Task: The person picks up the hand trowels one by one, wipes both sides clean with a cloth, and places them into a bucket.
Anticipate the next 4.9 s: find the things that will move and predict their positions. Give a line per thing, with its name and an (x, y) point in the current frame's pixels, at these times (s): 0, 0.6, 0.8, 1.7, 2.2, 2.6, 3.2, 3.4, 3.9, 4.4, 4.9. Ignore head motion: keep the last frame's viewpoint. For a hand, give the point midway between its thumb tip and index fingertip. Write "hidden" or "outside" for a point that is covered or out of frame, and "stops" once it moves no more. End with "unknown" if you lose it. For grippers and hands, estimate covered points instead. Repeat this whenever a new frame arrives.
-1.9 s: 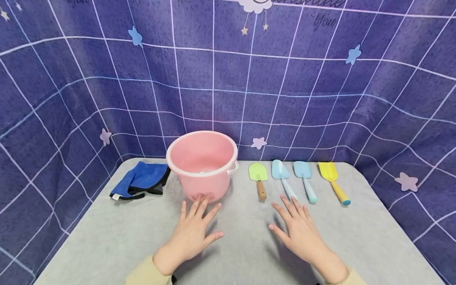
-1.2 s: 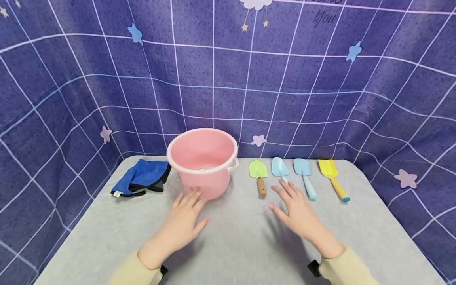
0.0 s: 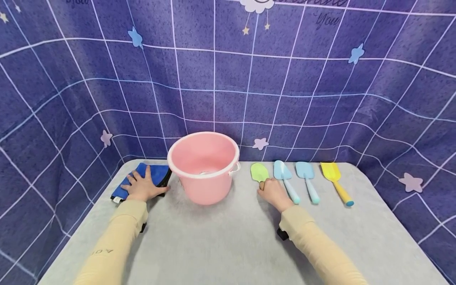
blue cloth with black trim: (143, 179) (142, 177) (141, 176) (138, 172) (135, 167) (135, 160) (155, 151) (163, 153) (193, 171) (219, 203) (224, 216)
green trowel with wooden handle: (261, 180) (263, 179) (263, 179) (269, 179) (274, 178) (278, 176) (280, 174) (277, 179) (266, 198) (261, 210) (264, 215)
left hand: (154, 176) (140, 179) (138, 180) (133, 175) (127, 171) (125, 164) (143, 151) (151, 154) (179, 170) (211, 195) (224, 212)
right hand: (258, 190) (262, 186) (261, 187) (269, 188) (279, 186) (287, 183) (292, 184) (291, 189) (282, 207) (274, 219) (273, 220)

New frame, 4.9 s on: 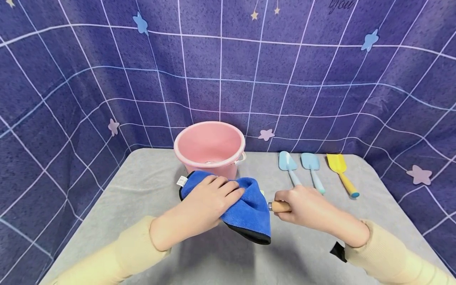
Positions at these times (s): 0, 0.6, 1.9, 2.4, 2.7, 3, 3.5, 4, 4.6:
blue cloth with black trim: (231, 206) (236, 208) (220, 209) (209, 210) (204, 210) (199, 211) (195, 206) (206, 190) (229, 187)
left hand: (230, 201) (236, 205) (216, 206) (206, 205) (200, 205) (193, 206) (188, 201) (197, 189) (220, 182)

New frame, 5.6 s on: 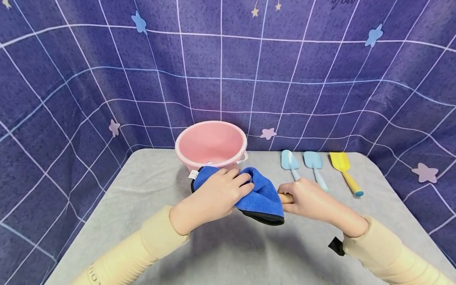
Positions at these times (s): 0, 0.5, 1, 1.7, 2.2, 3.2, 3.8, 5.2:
blue cloth with black trim: (244, 196) (240, 197) (233, 199) (219, 202) (205, 205) (183, 207) (204, 196) (244, 199)
green trowel with wooden handle: (281, 198) (280, 199) (270, 198) (266, 201) (267, 199) (266, 200) (264, 199) (280, 197)
left hand: (241, 191) (237, 194) (230, 196) (214, 199) (201, 201) (179, 204) (194, 191) (241, 195)

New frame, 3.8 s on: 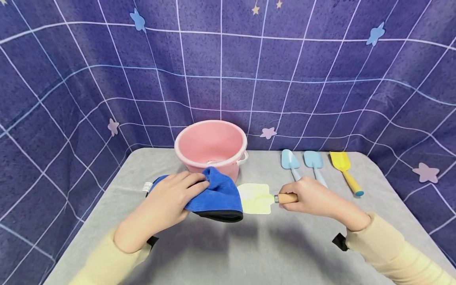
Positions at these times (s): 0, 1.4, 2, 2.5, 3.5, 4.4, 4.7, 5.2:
blue cloth with black trim: (204, 196) (244, 199) (242, 198) (234, 200) (217, 203) (202, 208) stops
green trowel with wooden handle: (264, 199) (280, 197) (280, 196) (269, 196) (268, 198) (270, 196) stops
left hand: (194, 191) (241, 195) (239, 196) (232, 197) (213, 199) (198, 203) (194, 206) (195, 206)

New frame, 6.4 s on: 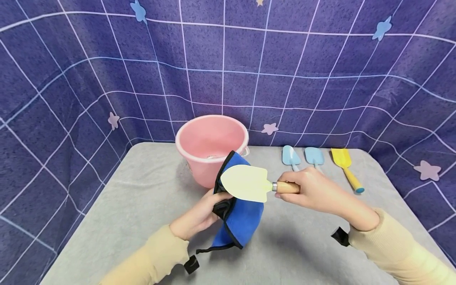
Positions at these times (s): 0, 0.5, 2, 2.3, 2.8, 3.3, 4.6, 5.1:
blue cloth with black trim: (239, 206) (242, 197) (228, 195) (218, 196) (198, 195) (195, 203) (245, 211) hidden
left hand: (229, 193) (231, 184) (221, 182) (210, 183) (187, 185) (185, 193) (234, 190) unknown
right hand: (276, 195) (274, 194) (287, 195) (288, 195) (288, 197) (287, 196) (281, 196) (282, 194)

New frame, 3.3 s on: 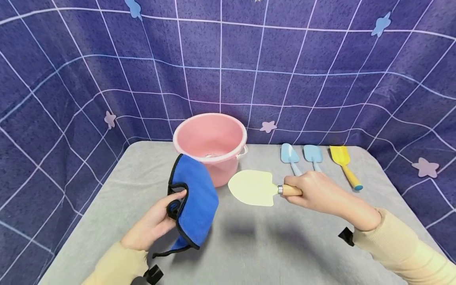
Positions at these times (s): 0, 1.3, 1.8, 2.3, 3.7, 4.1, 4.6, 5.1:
blue cloth with black trim: (193, 203) (244, 210) hidden hidden (211, 207) (203, 207) (197, 210) (214, 217)
left hand: (183, 193) (232, 190) unknown

